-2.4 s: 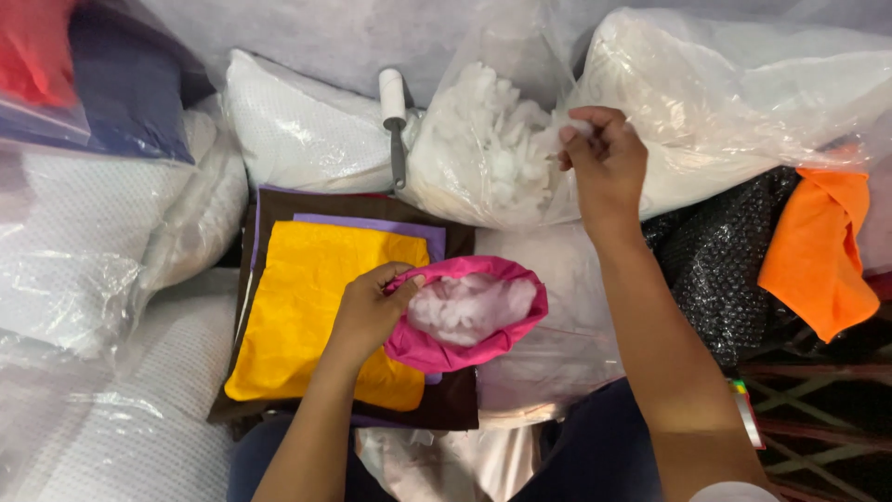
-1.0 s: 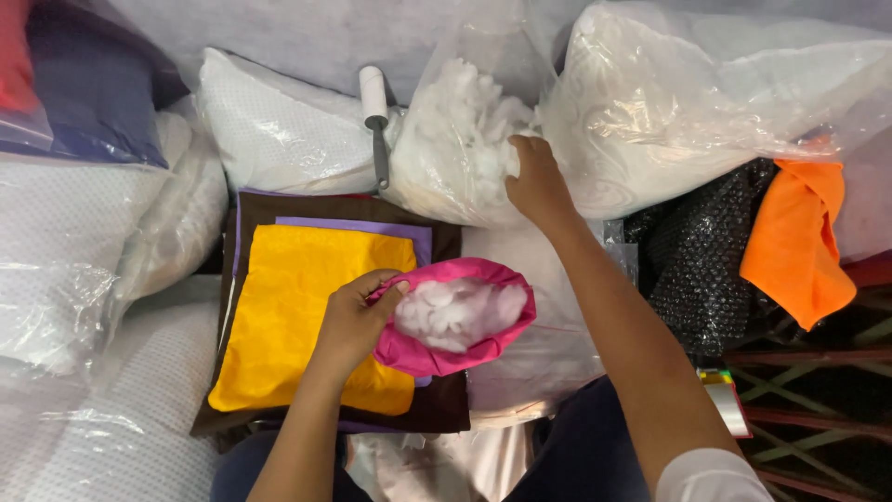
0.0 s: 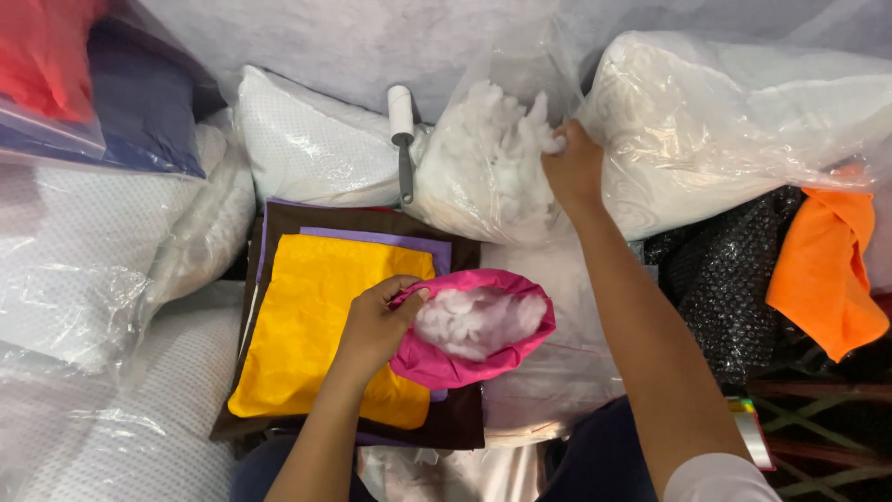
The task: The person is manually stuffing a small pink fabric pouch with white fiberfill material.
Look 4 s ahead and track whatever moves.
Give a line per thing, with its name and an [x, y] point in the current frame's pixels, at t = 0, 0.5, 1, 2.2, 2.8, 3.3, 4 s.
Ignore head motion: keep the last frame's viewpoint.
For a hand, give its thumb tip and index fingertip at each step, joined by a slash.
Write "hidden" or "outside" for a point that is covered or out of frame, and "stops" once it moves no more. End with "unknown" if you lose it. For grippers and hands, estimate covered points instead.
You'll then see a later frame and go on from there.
white fiberfill clump: [537, 135] [564, 134] [441, 306] [426, 328] [426, 330] hidden hidden
left hand: [426, 290]/[430, 282] [414, 286]/[418, 278] [407, 294]/[418, 272] [407, 334]/[409, 279] [413, 337]/[429, 296] [409, 326]/[427, 305] [411, 333]/[422, 294]
right hand: [552, 153]/[554, 141] [587, 172]/[612, 161] [466, 310]/[452, 279] [429, 369]/[414, 358] [435, 331]/[438, 318] [484, 301]/[478, 308] [450, 423]/[455, 424]

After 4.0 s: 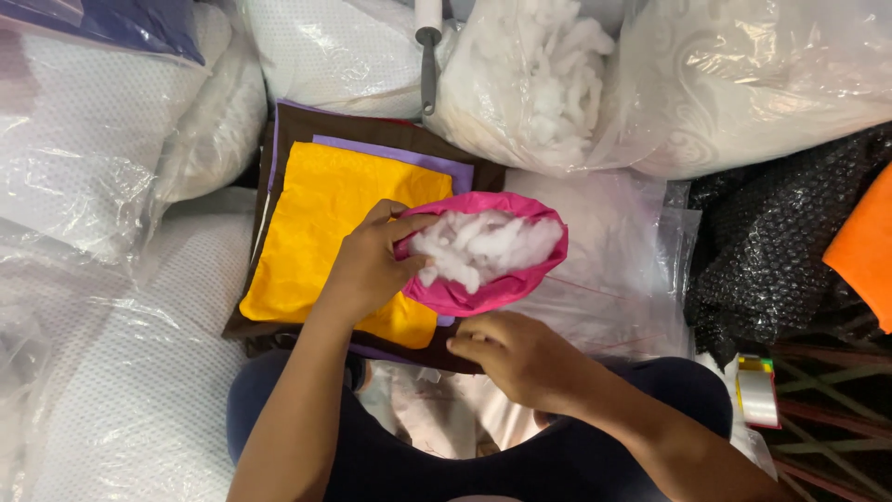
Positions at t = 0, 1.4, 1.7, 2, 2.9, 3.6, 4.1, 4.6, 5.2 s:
pink fabric pouch: [482, 252] [475, 244] [470, 251] [476, 257] [477, 257] [473, 255] [463, 254] [471, 257] [477, 256]
white fiberfill clump: hidden hidden hidden hidden hidden outside [512, 220] [455, 254] hidden
left hand: [421, 259]/[436, 219] [401, 247]/[430, 176] [397, 255]/[431, 198] [403, 251]/[435, 198] [430, 244]/[424, 191] [431, 223]/[439, 220] [427, 214]/[431, 199] [438, 230]/[445, 210] [433, 230]/[436, 211]
right hand: [453, 352]/[459, 353] [542, 234]/[557, 214] [535, 249]/[530, 229] [550, 245]/[560, 233] [586, 138]/[589, 123] outside/[642, 1] [545, 228]/[550, 226] [457, 300]/[457, 288] [559, 232]/[559, 220]

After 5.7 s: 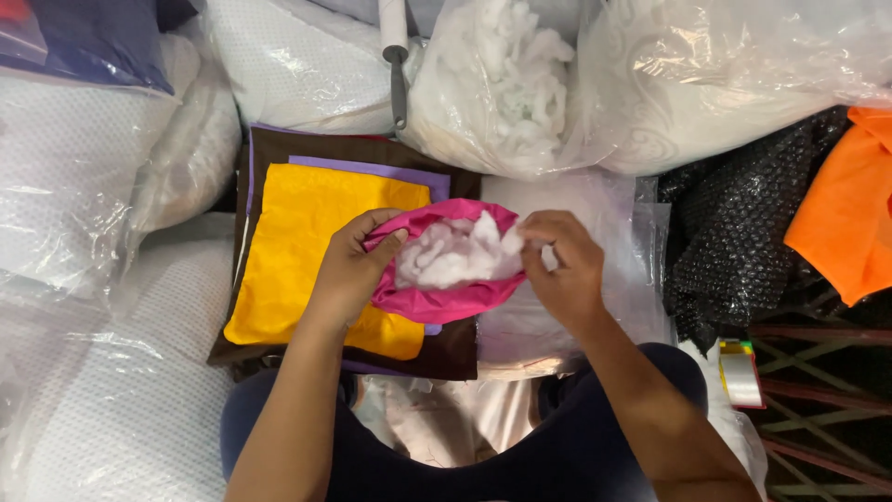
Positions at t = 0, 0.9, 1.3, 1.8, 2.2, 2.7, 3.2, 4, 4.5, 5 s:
pink fabric pouch: [446, 261] [442, 262] [459, 266] [479, 265] [472, 264] [472, 268] [463, 268] [461, 264] [461, 246] [450, 252]
left hand: [408, 238]/[412, 216] [499, 315]/[487, 260] [512, 333]/[505, 264] [387, 236]/[391, 250] [368, 227]/[382, 235] [402, 242]/[415, 260] [390, 235]/[403, 252] [352, 223]/[369, 235] [360, 228]/[358, 224] [374, 229]/[363, 213]
right hand: [525, 239]/[516, 235] [531, 240]/[540, 247] [551, 240]/[550, 234] [579, 232]/[574, 227] [571, 241]/[560, 234] [461, 276]/[457, 277] [437, 285]/[425, 285] [547, 233]/[540, 238] [539, 245]/[550, 214] [522, 236]/[532, 221]

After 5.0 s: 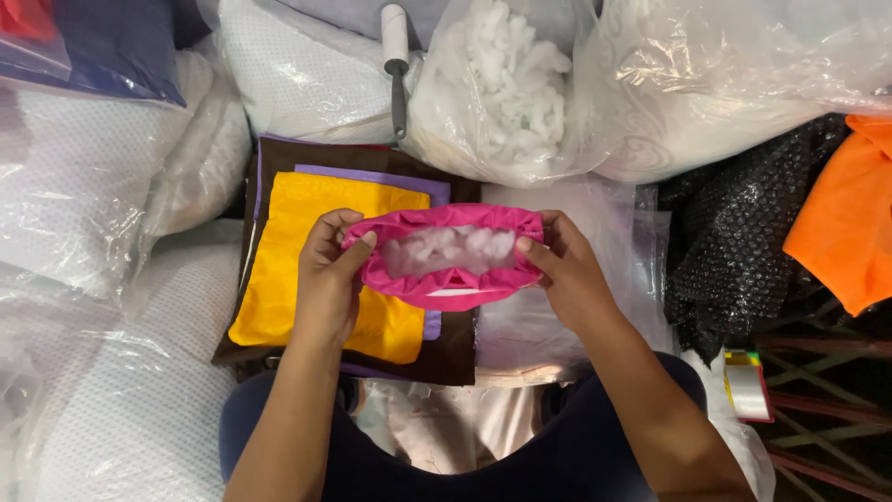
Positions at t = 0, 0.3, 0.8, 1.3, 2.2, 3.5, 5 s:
white fiberfill clump: hidden hidden hidden hidden outside [449, 232] hidden
left hand: [372, 232]/[362, 217] [403, 246]/[384, 229] [398, 232]/[404, 235] [397, 216]/[409, 221] [412, 213]/[421, 218] [405, 206]/[414, 209] [395, 214]/[406, 217]
right hand: [517, 241]/[528, 226] [521, 249]/[515, 247] [530, 244]/[526, 234] [564, 148]/[569, 127] outside [475, 252]/[457, 248] [453, 298]/[464, 256]

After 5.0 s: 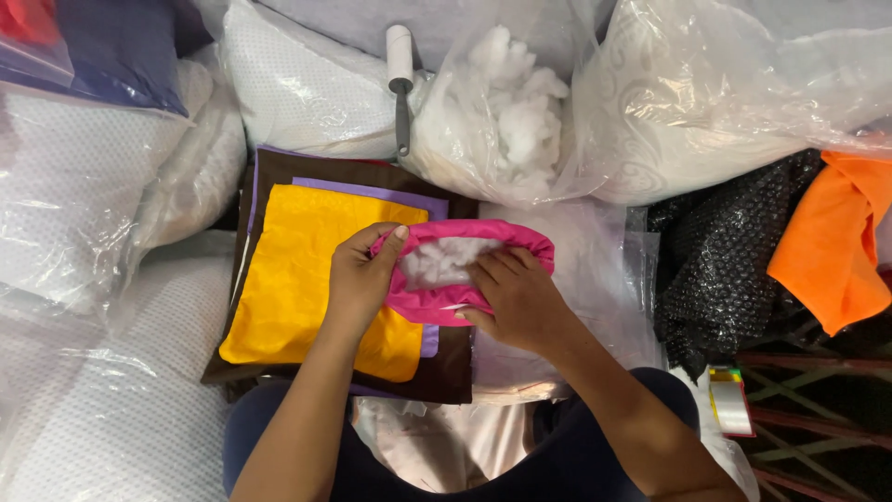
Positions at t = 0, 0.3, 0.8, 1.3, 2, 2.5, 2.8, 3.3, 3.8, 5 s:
right hand: [457, 312]/[468, 270] [429, 335]/[425, 279] [430, 329]/[428, 291] [485, 330]/[488, 328] [503, 322]/[510, 316] [547, 267]/[548, 247] [460, 358]/[461, 291] [442, 346]/[433, 299] [441, 327]/[451, 281] [516, 143]/[546, 102]

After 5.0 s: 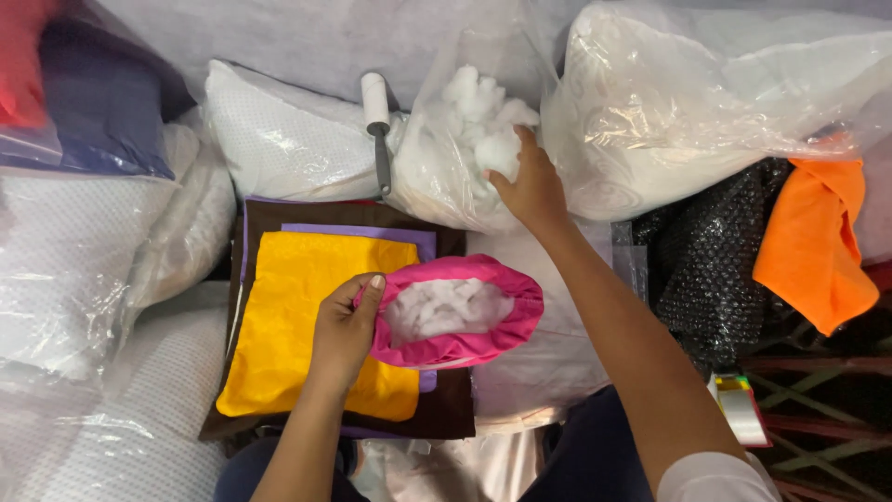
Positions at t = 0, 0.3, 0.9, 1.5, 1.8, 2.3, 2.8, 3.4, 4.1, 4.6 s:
white fiberfill clump: [499, 151] [502, 98] [504, 136] [508, 126] [510, 122] [512, 116] [545, 141] [432, 304] [415, 299] [403, 296]
left hand: [380, 276]/[397, 277] [379, 273]/[398, 274] [380, 272]/[396, 283] [380, 272]/[399, 272] [381, 273]/[400, 274] [382, 273]/[400, 273] [381, 264]/[397, 283] [376, 264]/[395, 264] [400, 306]/[379, 263] [389, 321]/[374, 248]
right hand: [494, 175]/[519, 134] [515, 118]/[518, 99] [521, 161]/[524, 139] [521, 135]/[526, 123] [518, 179]/[517, 174] [511, 118]/[520, 112] [575, 153]/[592, 162] [458, 336]/[441, 303] [426, 312]/[434, 288] [413, 333]/[398, 312]

